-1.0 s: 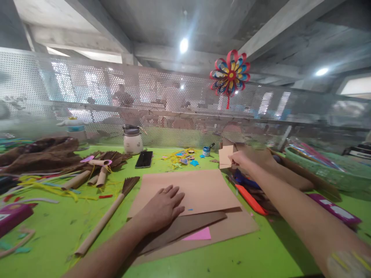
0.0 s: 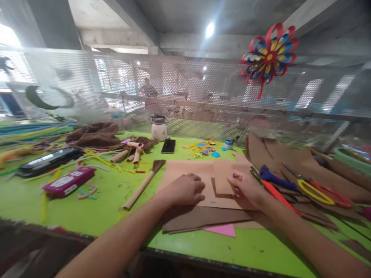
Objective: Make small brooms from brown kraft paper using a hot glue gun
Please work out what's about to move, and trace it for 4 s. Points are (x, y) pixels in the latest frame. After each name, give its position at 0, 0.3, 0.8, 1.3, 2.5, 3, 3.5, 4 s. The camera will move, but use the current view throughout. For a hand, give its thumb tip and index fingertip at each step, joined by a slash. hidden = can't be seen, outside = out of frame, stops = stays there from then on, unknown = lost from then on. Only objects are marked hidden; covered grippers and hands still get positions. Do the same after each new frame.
small kraft paper broom with yellow string: (145, 184) (145, 184) (147, 177) (153, 168) (227, 154) (226, 157) (232, 157) (238, 154)
small tan kraft paper piece: (223, 177) (224, 187) (227, 188) (235, 192) (244, 196) (245, 199) (251, 200) (253, 201)
left hand: (204, 198)/(203, 195) (194, 173)/(193, 175) (155, 178)/(145, 185) (158, 165)/(154, 162) (202, 125)/(197, 124) (225, 139)/(219, 134) (240, 139)/(233, 138) (255, 158)/(240, 157)
right hand: (227, 177)/(228, 180) (225, 184)/(222, 172) (228, 186)/(221, 169) (227, 188)/(220, 185) (229, 179)/(220, 186) (230, 180)/(218, 189) (231, 181)/(222, 190) (231, 178)/(221, 183)

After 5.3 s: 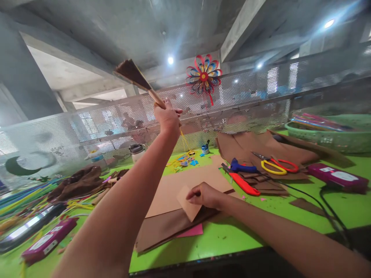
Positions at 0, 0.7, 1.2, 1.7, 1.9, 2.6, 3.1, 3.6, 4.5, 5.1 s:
small kraft paper broom with yellow string: (155, 97) (163, 155) (197, 165) (198, 167) (200, 165) (188, 188) (184, 176) (182, 201) (182, 203) (179, 204)
small tan kraft paper piece: (190, 202) (180, 202) (180, 202) (180, 202) (180, 202) (180, 202) (180, 202) (186, 205) (184, 207) (182, 203)
left hand: (168, 98)/(167, 99) (171, 151)/(170, 156) (203, 173)/(205, 174) (208, 178)/(207, 176) (207, 193)/(206, 181) (187, 191)/(184, 198) (178, 180)/(178, 187) (181, 201)/(179, 206) (180, 202)/(179, 208) (179, 202)/(179, 209)
right hand: (189, 201)/(186, 200) (202, 187)/(207, 194) (192, 176)/(192, 173) (194, 174)/(196, 179) (195, 171)/(195, 177) (190, 196)/(198, 197) (200, 181)/(204, 178) (198, 204)/(198, 203) (197, 214)/(199, 217) (193, 198)/(195, 203)

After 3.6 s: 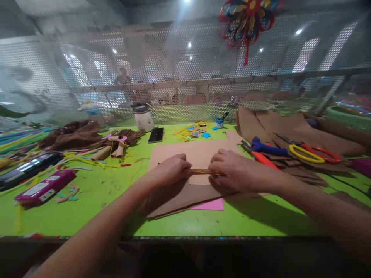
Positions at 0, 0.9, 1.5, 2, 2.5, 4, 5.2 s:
small kraft paper broom with yellow string: (194, 171) (192, 174) (189, 174) (191, 172) (194, 172) (192, 170) (192, 164)
small tan kraft paper piece: (200, 177) (195, 178) (195, 173) (197, 170) (200, 171) (198, 169) (197, 164)
right hand: (215, 178)/(214, 177) (209, 186)/(211, 189) (207, 170)/(209, 175) (207, 167)/(208, 170) (208, 168)/(206, 171) (204, 167)/(203, 171) (202, 165)/(205, 170)

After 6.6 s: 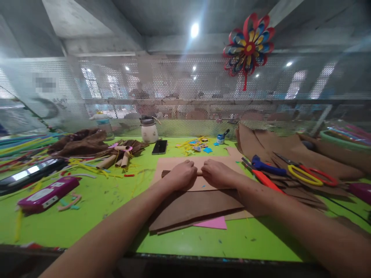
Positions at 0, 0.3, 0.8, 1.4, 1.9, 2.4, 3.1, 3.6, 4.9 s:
small kraft paper broom with yellow string: (195, 173) (189, 156) (204, 140) (195, 149) (175, 140) (168, 138) (176, 144) (180, 148) (194, 146)
small tan kraft paper piece: (199, 173) (201, 159) (208, 147) (198, 155) (181, 143) (174, 141) (180, 151) (184, 154) (196, 154)
left hand: (196, 174)/(193, 177) (198, 159)/(200, 161) (207, 145)/(213, 145) (199, 147)/(202, 155) (179, 138)/(182, 139) (171, 136)/(174, 137) (181, 141)/(180, 147) (186, 142)/(184, 149) (202, 151)/(204, 154)
right hand: (204, 173)/(206, 177) (207, 165)/(210, 169) (214, 153)/(207, 161) (205, 158)/(198, 169) (196, 167)/(194, 178) (205, 164)/(206, 177) (200, 191)/(211, 201) (188, 179)/(192, 189) (200, 162)/(196, 174)

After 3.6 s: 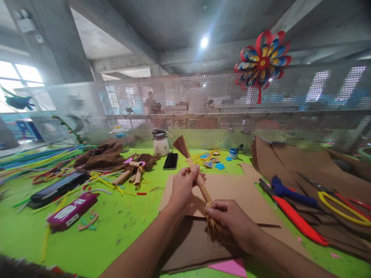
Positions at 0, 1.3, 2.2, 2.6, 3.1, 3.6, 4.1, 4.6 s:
small kraft paper broom with yellow string: (194, 171) (209, 172) (206, 171) (211, 175) (219, 179) (219, 181) (198, 168) (199, 167)
small tan kraft paper piece: (198, 178) (212, 180) (210, 186) (213, 187) (220, 190) (220, 191) (203, 178) (204, 179)
left hand: (200, 166)/(198, 171) (218, 180)/(219, 180) (214, 175)/(214, 179) (220, 181)/(220, 182) (229, 191)/(230, 189) (228, 187)/(228, 193) (204, 168)/(205, 170) (205, 169)/(205, 170)
right hand: (203, 208)/(207, 218) (216, 191)/(212, 203) (208, 198)/(211, 210) (226, 188)/(223, 177) (225, 190)/(222, 183) (228, 188)/(224, 183) (208, 202)/(211, 207) (209, 200)/(213, 210)

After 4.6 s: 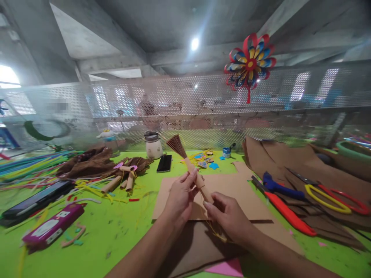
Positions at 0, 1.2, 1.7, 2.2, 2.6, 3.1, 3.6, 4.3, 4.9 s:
small kraft paper broom with yellow string: (192, 169) (190, 166) (187, 170) (184, 171) (182, 169) (192, 168) (202, 172) (206, 170) (199, 168)
small tan kraft paper piece: (198, 181) (194, 178) (192, 177) (191, 177) (187, 177) (196, 181) (208, 186) (211, 183) (204, 180)
left hand: (198, 171)/(199, 172) (194, 168)/(196, 169) (192, 167)/(192, 170) (192, 168)/(191, 172) (190, 169)/(190, 173) (199, 172)/(201, 172) (210, 183)/(214, 180) (214, 181)/(215, 178) (206, 175)/(204, 173)
right hand: (204, 202)/(208, 212) (213, 201)/(210, 210) (208, 199)/(205, 200) (194, 213)/(200, 225) (195, 231)/(204, 245) (220, 186)/(220, 192) (212, 196)/(203, 188) (213, 189)/(209, 199) (206, 197)/(203, 199)

